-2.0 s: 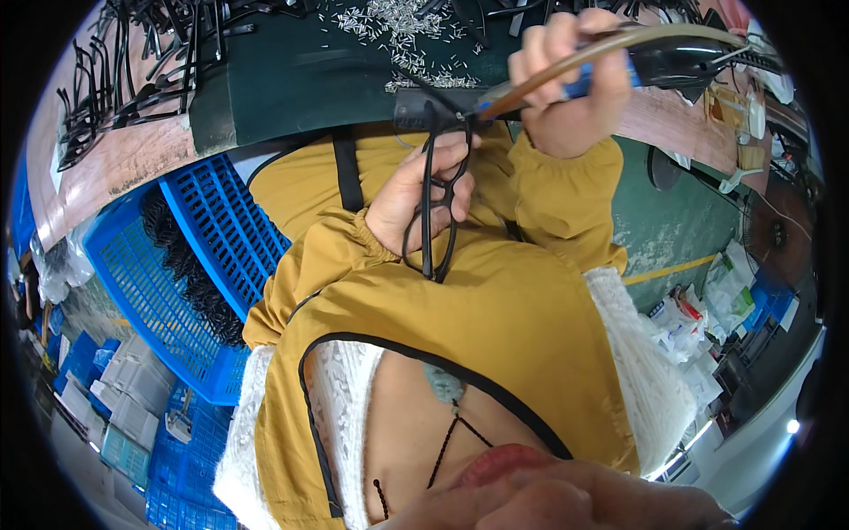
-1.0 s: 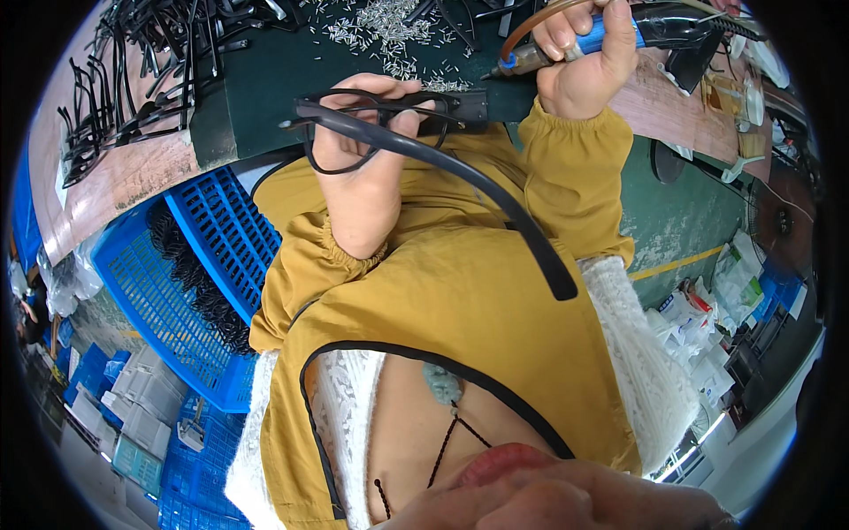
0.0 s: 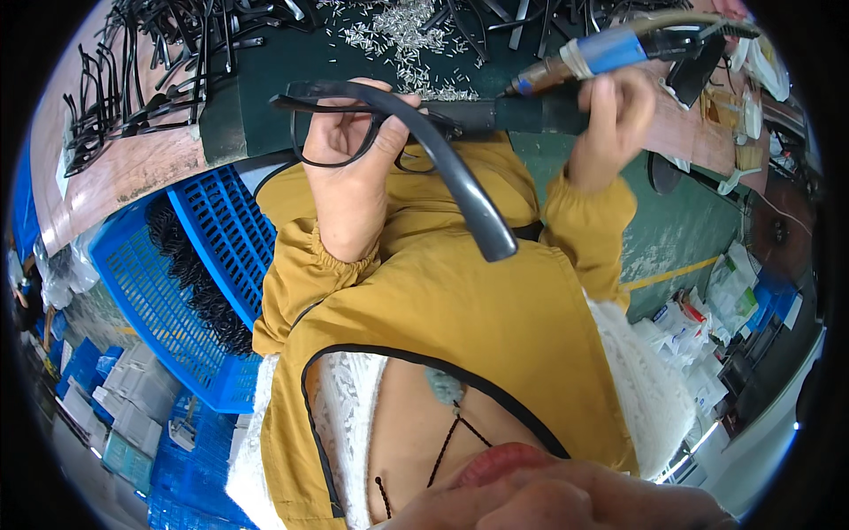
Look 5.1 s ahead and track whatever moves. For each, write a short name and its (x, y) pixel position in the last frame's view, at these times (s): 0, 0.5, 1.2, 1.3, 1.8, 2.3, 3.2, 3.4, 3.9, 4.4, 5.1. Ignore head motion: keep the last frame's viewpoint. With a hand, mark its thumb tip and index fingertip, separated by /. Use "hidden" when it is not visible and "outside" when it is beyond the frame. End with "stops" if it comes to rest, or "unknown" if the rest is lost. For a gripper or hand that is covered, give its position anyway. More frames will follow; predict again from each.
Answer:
blue and black electric screwdriver: (613, 50) (613, 50) (613, 50) (613, 50) (613, 50) (609, 33) (543, 29) (580, 33) (637, 35) (646, 22) (651, 38)
black eyeglass frame: (378, 126) (327, 119) (413, 180) (415, 180) (420, 190) (440, 205) (429, 207) (433, 200) (111, 161) hidden hidden
left hand: (405, 116)/(382, 85) (339, 82)/(317, 69) (448, 182)/(408, 155) (452, 182)/(414, 155) (440, 169)/(450, 143) (443, 193)/(469, 154) (433, 186)/(451, 167) (435, 179)/(451, 153) (130, 152)/(103, 157) outside unknown
right hand: (590, 68)/(597, 67) (524, 134)/(528, 119) (479, 103)/(488, 93) (477, 102)/(485, 95) (515, 139)/(505, 121) (653, 15)/outside (527, 3)/(519, 9) (594, 15)/(562, 3) (643, 14)/(629, 7) (631, 3)/outside outside

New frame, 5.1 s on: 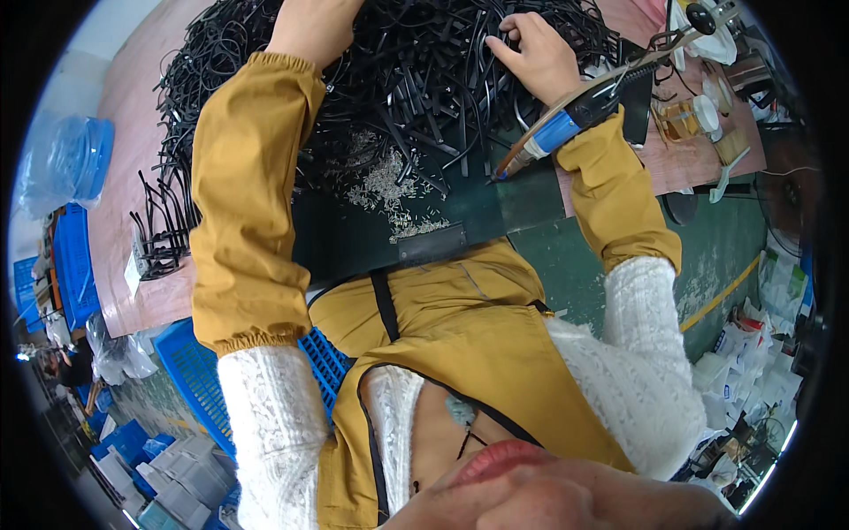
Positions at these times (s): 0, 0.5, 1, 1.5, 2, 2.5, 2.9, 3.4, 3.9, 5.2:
blue and black electric screwdriver: (557, 132) (557, 132) (557, 132) (557, 132) (557, 132) (557, 132) (557, 132) (557, 132) (557, 132) (525, 187)
black eyeglass frame: hidden hidden hidden (413, 295) (398, 292) (340, 267) (339, 270) (424, 297) (426, 295) (448, 308)
black temple arm: hidden hidden (495, 232) (454, 200) (462, 194) (428, 268) (430, 282) (426, 354) (439, 346) (369, 354)
black temple arm: hidden hidden hidden hidden hidden hidden hidden (458, 196) (422, 209) (390, 229)
left hand: outside outside outside (436, 290)/(395, 264) (428, 286)/(380, 262) (332, 247)/(343, 225) (320, 245)/(349, 227) (424, 271)/(454, 262) (424, 269)/(452, 259) (442, 266)/(462, 256)
right hand: (495, 38)/(505, 26) (519, 31)/(518, 35) (500, 207)/(499, 204) (428, 220)/(428, 211) (432, 229)/(425, 217) (304, 77)/(305, 74) (373, 97)/(376, 79) (428, 230)/(427, 223) (421, 234)/(418, 224) (513, 187)/(483, 160)

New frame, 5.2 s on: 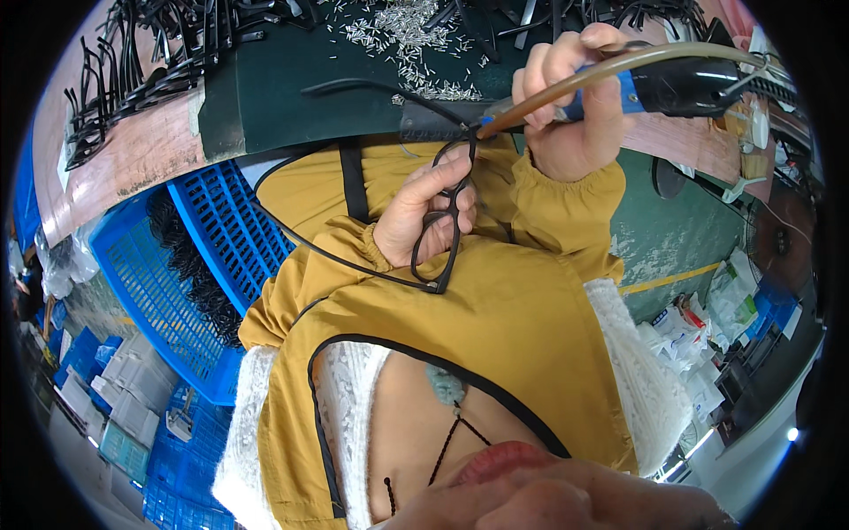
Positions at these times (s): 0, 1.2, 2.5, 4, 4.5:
blue and black electric screwdriver: (617, 93) (609, 27) (658, 59) (648, 43) (649, 39)
black eyeglass frame: (448, 209) (405, 121) (124, 248) hidden hidden
stack of black eyeglasses: (123, 90) (123, 90) (123, 90) (86, 151) (111, 75)
black temple arm: (332, 257) hidden (66, 283) hidden hidden
black temple arm: (391, 90) hidden (133, 174) hidden hidden
left hand: (454, 154)/(478, 147) (410, 114)/(426, 75) (134, 227)/(117, 221) (90, 164)/(111, 143) (94, 59)/(110, 73)
right hand: (623, 85)/(591, 34) outside (661, 30)/(647, 24) (653, 28)/(639, 11) (654, 36)/(638, 15)

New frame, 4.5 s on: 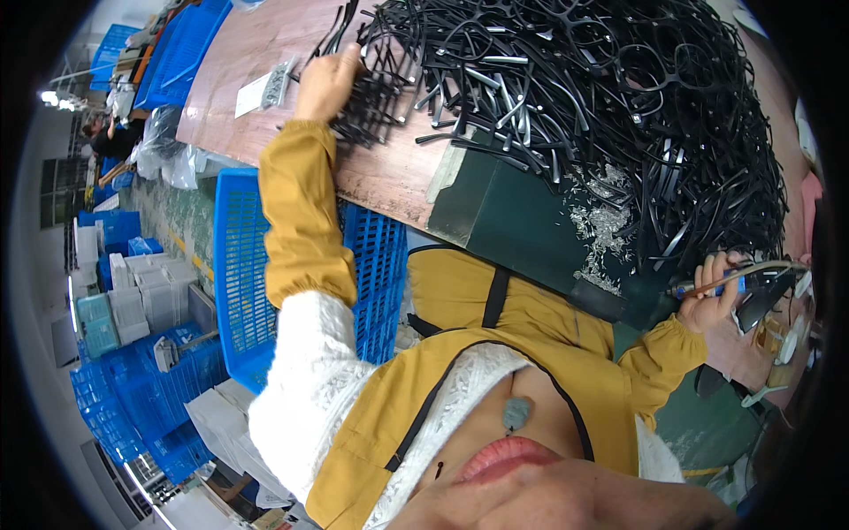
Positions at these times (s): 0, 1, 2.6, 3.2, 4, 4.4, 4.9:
black eyeglass frame: hidden hidden (549, 324) (533, 286) (514, 266) (559, 336) (561, 337)
stack of black eyeglasses: (369, 82) (365, 107) stops
black temple arm: hidden hidden (650, 278) (615, 297) (586, 321) (534, 375) (534, 395)
left hand: (355, 49)/(352, 69) outside/(417, 1) (568, 333)/(561, 303) (559, 298)/(553, 262) (525, 237)/(539, 235) (574, 306)/(591, 328) (582, 317)/(598, 322)
right hand: (738, 276)/(735, 257) (752, 232)/(764, 221) (613, 278)/(616, 273) (602, 292)/(602, 270) (603, 97)/(604, 94) (618, 292)/(620, 287) (606, 282)/(608, 276)

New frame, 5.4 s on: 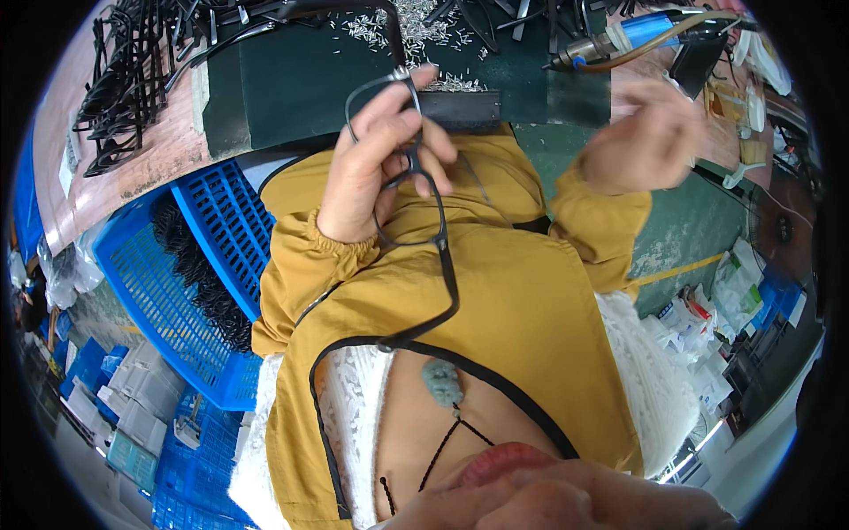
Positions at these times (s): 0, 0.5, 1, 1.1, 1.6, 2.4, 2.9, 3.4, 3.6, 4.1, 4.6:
blue and black electric screwdriver: (647, 29) (582, 21) (601, 72) (583, 66) (591, 44) (555, 36) (589, 28) (636, 22) stops
black eyeglass frame: (409, 162) (415, 154) (452, 197) (451, 199) (450, 200) (415, 189) (360, 146) (200, 86) stops
black temple arm: (440, 315) (410, 313) (339, 248) (339, 248) (341, 248) (525, 166) (516, 150) hidden hidden hidden hidden
black temple arm: (371, 11) (308, 37) (387, 77) (387, 79) (387, 74) (468, 296) (415, 248) hidden hidden hidden hidden
left hand: (415, 108)/(434, 83) (408, 113)/(442, 107) (457, 137)/(474, 139) (456, 139)/(476, 140) (449, 136)/(478, 137) (437, 165)/(449, 146) (377, 131)/(385, 103) (222, 106)/(216, 95) (219, 68)/(211, 58) unknown
right hand: (649, 95)/(643, 68) outside (637, 80)/(575, 23) (628, 70)/(569, 30) (629, 7)/outside outside (623, 1)/outside outside outside (639, 7)/(636, 3) (532, 93)/(525, 85)

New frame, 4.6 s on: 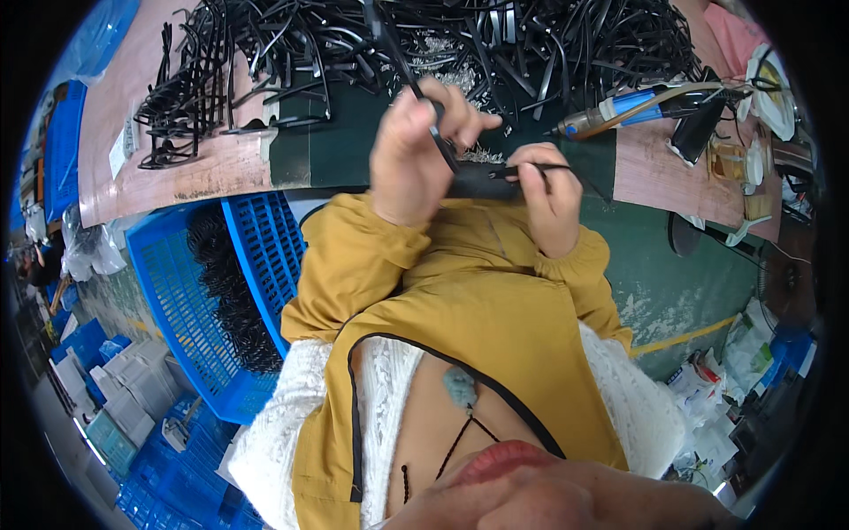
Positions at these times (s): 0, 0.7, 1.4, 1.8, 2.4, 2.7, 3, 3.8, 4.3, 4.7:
blue and black electric screwdriver: (637, 107) (637, 107) (637, 107) (637, 107) (637, 107) (637, 107) (637, 107) (615, 117) (590, 163) (597, 123)
black eyeglass frame: (418, 95) (443, 227) (377, 178) (411, 192) (467, 239) (469, 240) (459, 235) (472, 251) (476, 247) (469, 247)
black temple arm: (544, 168) (521, 146) (471, 206) (474, 224) (470, 247) (515, 274) (456, 229) (432, 245) (438, 243) (445, 253)
black temple arm: hidden hidden hidden (575, 150) (542, 147) (513, 137) (477, 134) (437, 136) (440, 145) (435, 137)
left hand: (414, 99)/(430, 110) (473, 228)/(442, 199) (369, 148)/(398, 132) (399, 153)/(450, 166) (476, 207)/(504, 204) (480, 208)/(506, 207) (467, 194)/(492, 192) (482, 207)/(498, 211) (490, 203)/(506, 207) (480, 201)/(503, 206)
right hand: (545, 166)/(540, 159) (488, 152)/(488, 142) (387, 7)/(357, 1) (596, 152)/(581, 144) (507, 166)/(508, 160) (497, 166)/(497, 157) (532, 172)/(532, 161) (658, 96)/(623, 75) (632, 180)/(580, 136) (643, 100)/(595, 72)

